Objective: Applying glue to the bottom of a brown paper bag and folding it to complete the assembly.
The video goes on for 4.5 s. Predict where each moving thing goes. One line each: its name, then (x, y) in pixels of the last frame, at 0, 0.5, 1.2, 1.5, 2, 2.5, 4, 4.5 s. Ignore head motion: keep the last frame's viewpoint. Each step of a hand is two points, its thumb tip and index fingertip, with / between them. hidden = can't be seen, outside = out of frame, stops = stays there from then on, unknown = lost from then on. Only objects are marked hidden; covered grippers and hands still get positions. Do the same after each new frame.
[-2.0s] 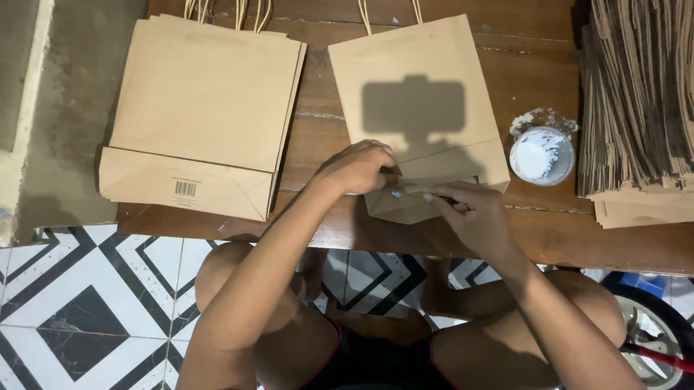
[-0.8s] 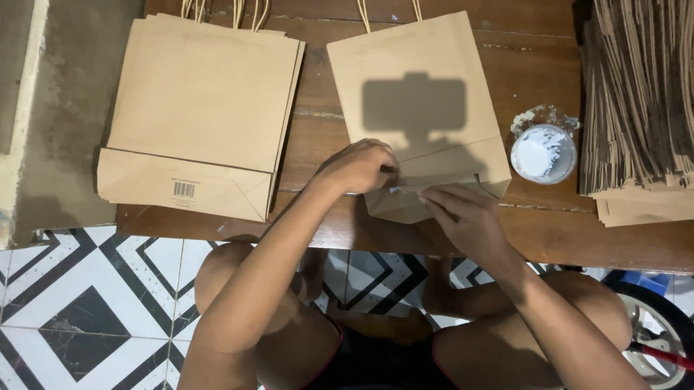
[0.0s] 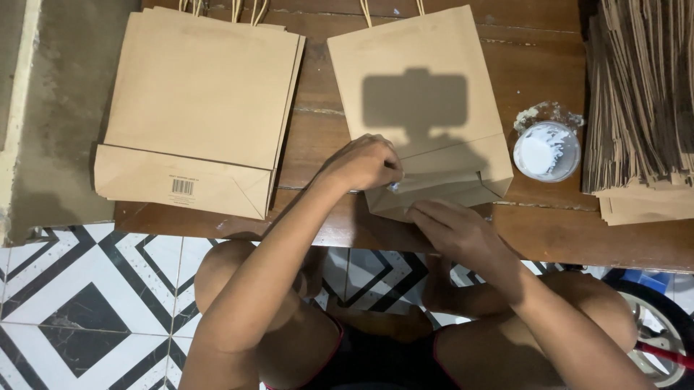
thin glue applicator stick: (407, 203) (412, 199) (514, 175) (509, 170) (522, 169) (562, 160) (557, 174) (557, 174)
left hand: (397, 175)/(397, 176) (398, 174)/(398, 175) (399, 177)/(394, 182) (399, 177)/(393, 182) (400, 179)/(392, 182) (391, 203)/(392, 187) (347, 194)/(363, 187) (348, 194)/(362, 187)
right hand: (410, 216)/(402, 204) (418, 214)/(408, 201) (528, 183)/(524, 172) (519, 180)/(514, 166) (543, 174)/(539, 163) (569, 168)/(569, 157) (440, 211)/(459, 178) (451, 203)/(464, 166)

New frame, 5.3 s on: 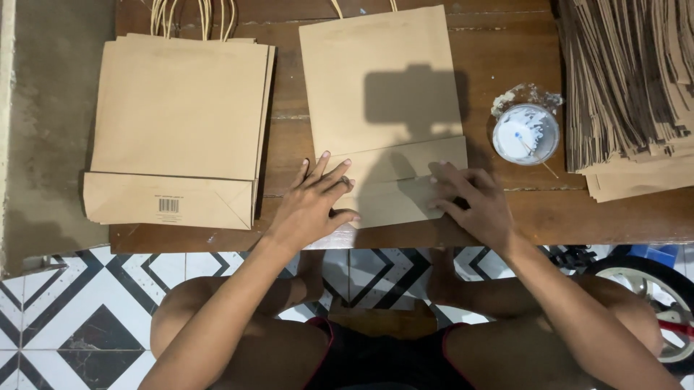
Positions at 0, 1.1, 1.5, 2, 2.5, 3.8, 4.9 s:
right hand: (437, 200)/(444, 162) (438, 196)/(455, 155) (435, 202)/(456, 158) (422, 219)/(435, 169) (406, 255)/(402, 221) (433, 196)/(446, 153) (431, 192)/(434, 164)

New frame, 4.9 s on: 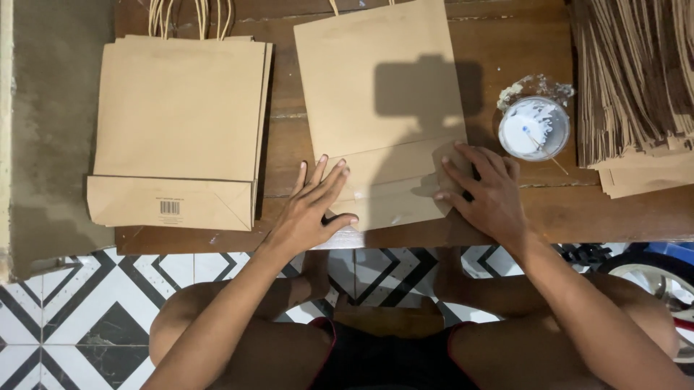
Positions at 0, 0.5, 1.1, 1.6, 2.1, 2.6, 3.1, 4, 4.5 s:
left hand: (357, 219)/(351, 173) (357, 217)/(352, 175) (357, 219)/(351, 184) (358, 216)/(352, 197) (362, 225)/(367, 214) (379, 253)/(374, 227) (330, 177)/(341, 160) (348, 224)/(351, 177) (366, 213)/(362, 167)
right hand: (435, 190)/(438, 160) (435, 189)/(439, 160) (436, 191)/(438, 162) (434, 190)/(438, 160) (434, 191)/(438, 161) (434, 192)/(438, 161) (434, 193)/(438, 159) (473, 176)/(482, 145) (539, 180)/(579, 154)

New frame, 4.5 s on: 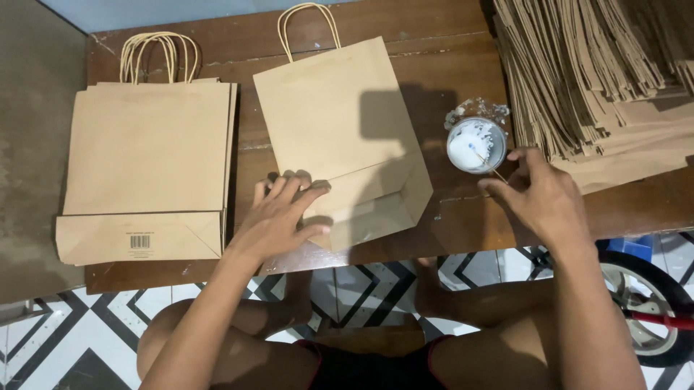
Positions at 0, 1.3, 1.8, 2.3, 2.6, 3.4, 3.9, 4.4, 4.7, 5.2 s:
brown paper bag with handles: (340, 146) (338, 143) (338, 138) (329, 139) stops
thin glue applicator stick: (489, 166) (495, 153) (498, 148) (496, 146) (495, 147) (418, 206) (417, 214) (415, 221) (401, 234) (410, 222)
left hand: (331, 230)/(325, 187) (387, 193)/(393, 191) (375, 191)/(389, 188) (375, 174)/(390, 162) (385, 152)/(396, 147) (345, 235)/(350, 214) (351, 229)/(364, 201) (353, 230)/(367, 202) (347, 216)/(370, 188) (349, 198)/(363, 191)
right hand: (484, 188)/(515, 163) (496, 158)/(495, 151) (505, 154)/(507, 142) (502, 150)/(507, 139) (498, 152)/(503, 145) (439, 210)/(442, 210) (425, 221)/(430, 217) (424, 238)/(427, 233) (408, 246)/(409, 244) (417, 228)/(422, 233)

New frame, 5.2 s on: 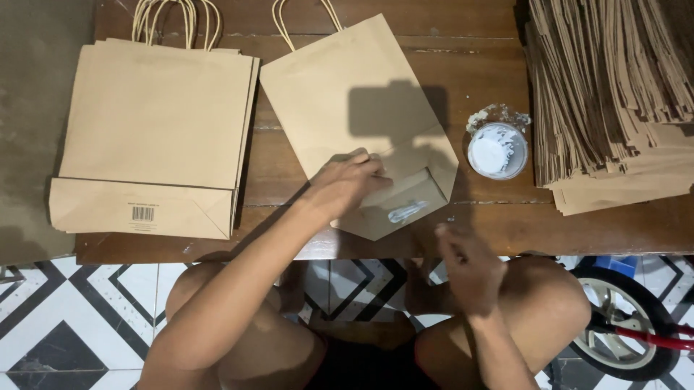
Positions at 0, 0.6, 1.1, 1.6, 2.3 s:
thin glue applicator stick: (433, 221) (432, 218) (428, 222) (424, 226) (402, 240)
left hand: (370, 191)/(384, 185) (383, 199)/(386, 183) (383, 201)/(387, 180) (386, 200)/(387, 180) (390, 203)/(388, 180)
right hand: (439, 228)/(444, 233) (444, 229)/(451, 233) (443, 234)/(447, 246) (439, 237)/(446, 239) (416, 255)/(425, 265)

